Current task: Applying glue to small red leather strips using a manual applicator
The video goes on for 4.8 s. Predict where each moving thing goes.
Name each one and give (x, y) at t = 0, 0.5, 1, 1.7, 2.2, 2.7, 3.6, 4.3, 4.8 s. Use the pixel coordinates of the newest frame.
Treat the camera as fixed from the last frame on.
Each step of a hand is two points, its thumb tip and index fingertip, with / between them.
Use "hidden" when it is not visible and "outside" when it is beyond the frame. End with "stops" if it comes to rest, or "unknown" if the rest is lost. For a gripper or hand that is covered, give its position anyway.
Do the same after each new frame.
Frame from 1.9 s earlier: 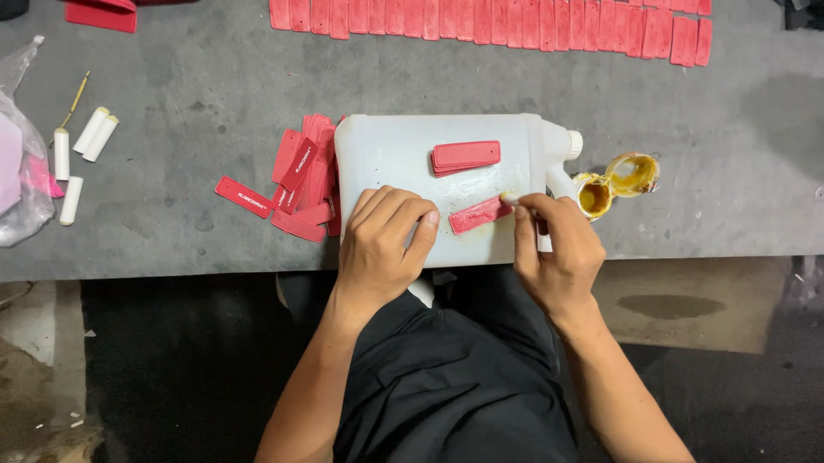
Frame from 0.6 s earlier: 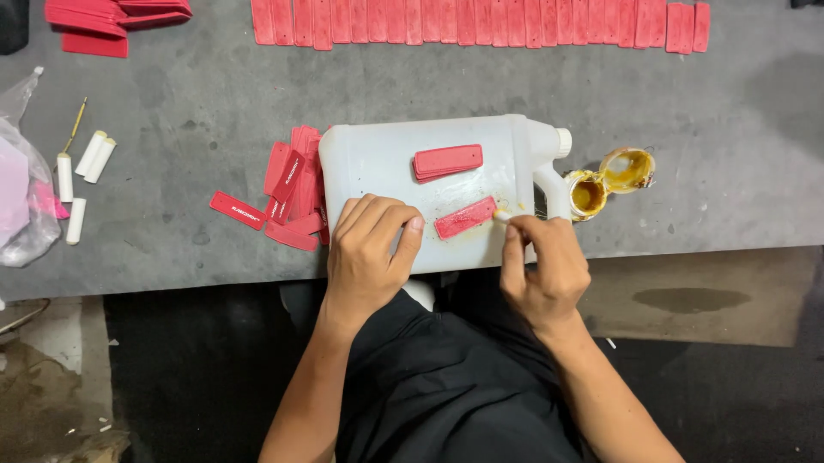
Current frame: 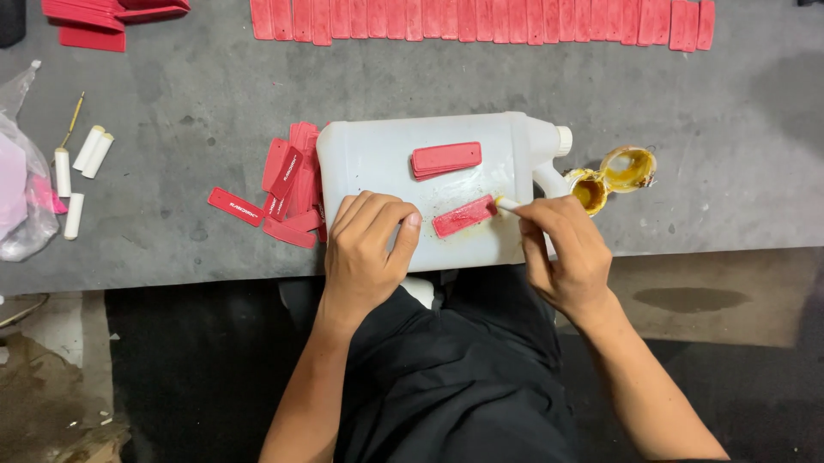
white glue applicator stick: (509, 205) (503, 204) (496, 220) (446, 230) (493, 210) (488, 261) (635, 233) (753, 30) outside
red leather strip: (465, 216) (465, 216) (465, 216) (465, 216) (465, 216) (465, 216) (522, 210) outside outside
left hand: (415, 211)/(416, 224) (415, 211)/(416, 224) (415, 213)/(416, 225) (414, 213)/(416, 225) (413, 212)/(414, 225) (434, 234)/(434, 208) (496, 223)/(503, 191) outside outside
right hand: (530, 213)/(515, 208) (520, 212)/(506, 207) (506, 229)/(502, 225) (450, 230)/(448, 230) (507, 213)/(500, 211) (499, 261)/(493, 261) (653, 238)/(643, 231) (768, 36)/(762, 31) outside

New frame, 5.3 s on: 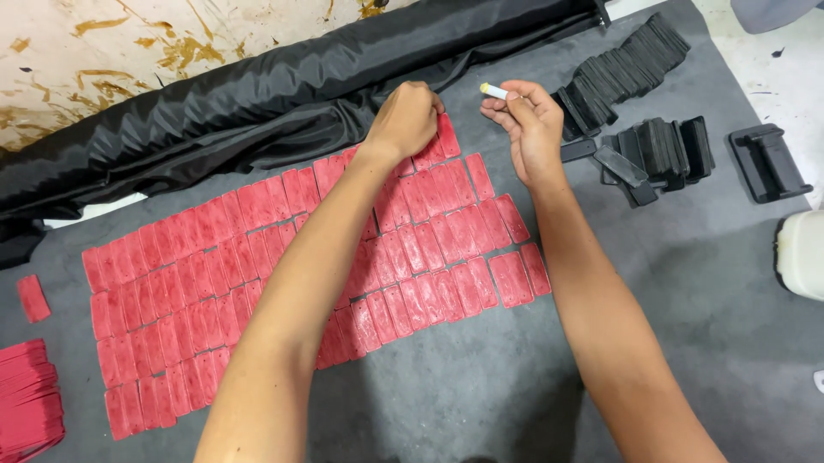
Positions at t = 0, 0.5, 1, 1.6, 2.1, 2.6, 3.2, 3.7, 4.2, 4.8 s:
white glue applicator stick: (497, 93) (497, 96) (523, 148) (593, 422) outside outside outside outside outside outside
left hand: (421, 109)/(438, 115) (427, 113)/(442, 111) (309, 211)/(310, 224) outside outside outside outside outside outside outside
right hand: (510, 94)/(503, 89) (510, 97)/(504, 92) (537, 151)/(531, 141) (605, 439)/(600, 423) outside outside outside outside outside outside

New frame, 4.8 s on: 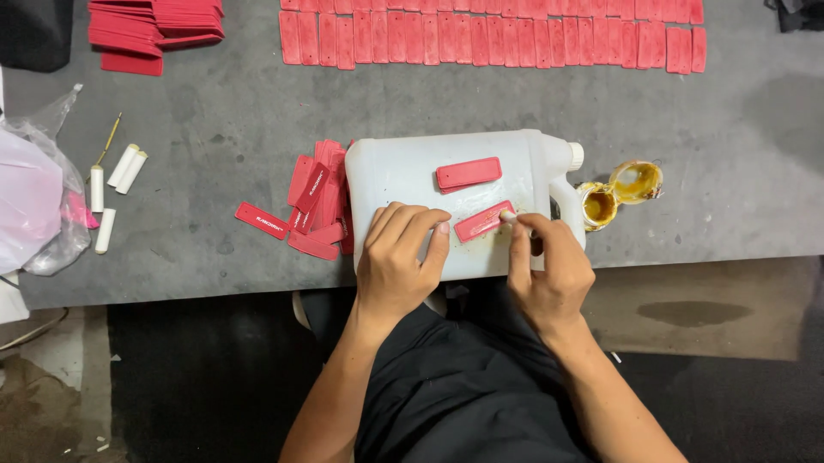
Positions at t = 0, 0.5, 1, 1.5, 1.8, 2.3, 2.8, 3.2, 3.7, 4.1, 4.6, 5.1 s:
white glue applicator stick: (511, 219) (469, 240) (463, 229) (465, 229) (463, 240) (466, 244) (511, 224) (562, 215) (595, 202) (685, 222) outside (514, 214)
right hand: (520, 223)/(517, 218) (473, 249)/(472, 243) (472, 234)/(467, 228) (477, 232)/(468, 229) (473, 247)/(470, 243) (475, 253)/(470, 251) (526, 229)/(520, 229) (581, 216)/(574, 214) (606, 205)/(605, 204) (715, 209)/(689, 222) outside (529, 217)/(521, 213)

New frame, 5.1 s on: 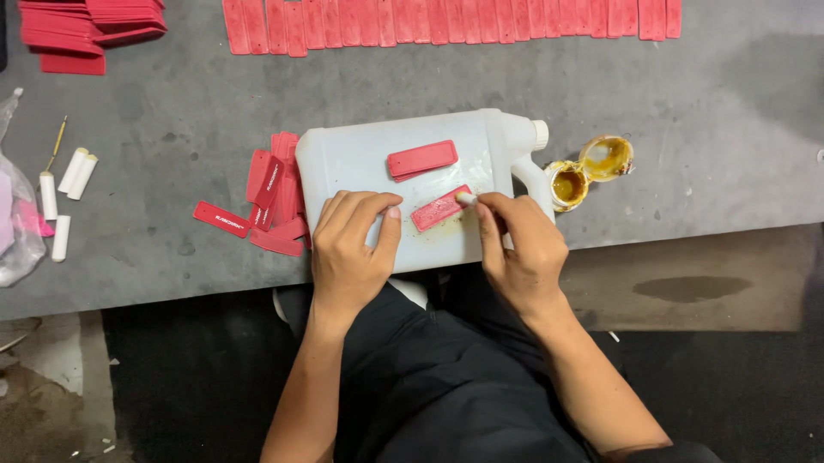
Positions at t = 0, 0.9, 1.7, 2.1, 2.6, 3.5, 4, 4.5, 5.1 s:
white glue applicator stick: (469, 199) (461, 193) (468, 188) (468, 186) (463, 210) (467, 200) (435, 228) (465, 205) (452, 212)
right hand: (484, 202)/(477, 199) (476, 194)/(472, 195) (480, 184)/(475, 188) (483, 184)/(477, 188) (473, 216)/(468, 218) (484, 202)/(479, 203) (449, 232)/(440, 234) (481, 208)/(474, 208) (460, 215)/(454, 215)

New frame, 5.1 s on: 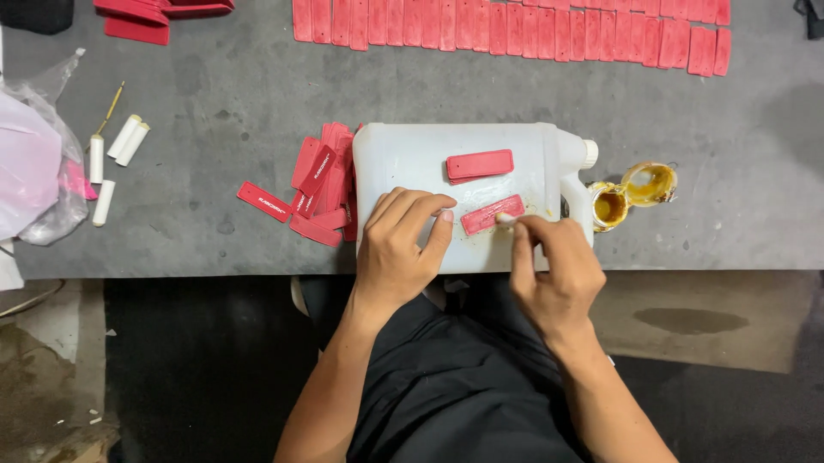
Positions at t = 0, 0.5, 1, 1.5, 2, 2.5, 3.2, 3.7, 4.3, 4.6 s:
white glue applicator stick: (507, 220) (501, 267) (604, 269) (645, 261) (743, 167) outside outside outside outside outside
red leather strip: (492, 215) (492, 215) (499, 218) (553, 208) outside outside outside stops
left hand: (447, 207)/(455, 204) (463, 217)/(465, 202) (482, 238)/(487, 227) (536, 206)/(552, 197) outside outside outside outside outside outside
right hand: (516, 224)/(510, 224) (513, 272)/(509, 271) (621, 271)/(612, 270) (663, 262)/(657, 263) (749, 179)/(753, 170) outside outside outside outside outside

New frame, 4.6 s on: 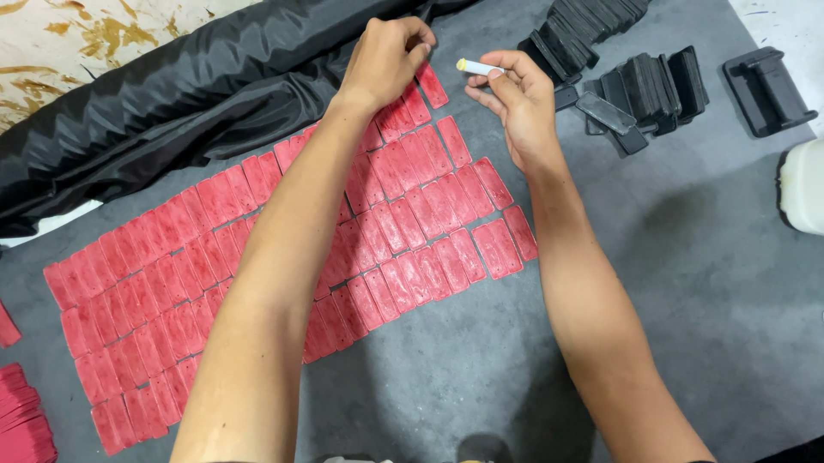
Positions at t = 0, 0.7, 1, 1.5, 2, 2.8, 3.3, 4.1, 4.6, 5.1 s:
white glue applicator stick: (480, 68) (469, 78) (495, 76) (611, 183) (622, 379) outside outside outside outside outside
left hand: (420, 50)/(430, 50) (412, 48)/(434, 49) (410, 36)/(424, 35) (223, 223)/(240, 248) outside outside outside outside outside outside
right hand: (489, 71)/(482, 62) (479, 80)/(470, 74) (505, 77)/(496, 69) (624, 190)/(616, 179) (631, 393)/(628, 380) outside outside outside outside outside

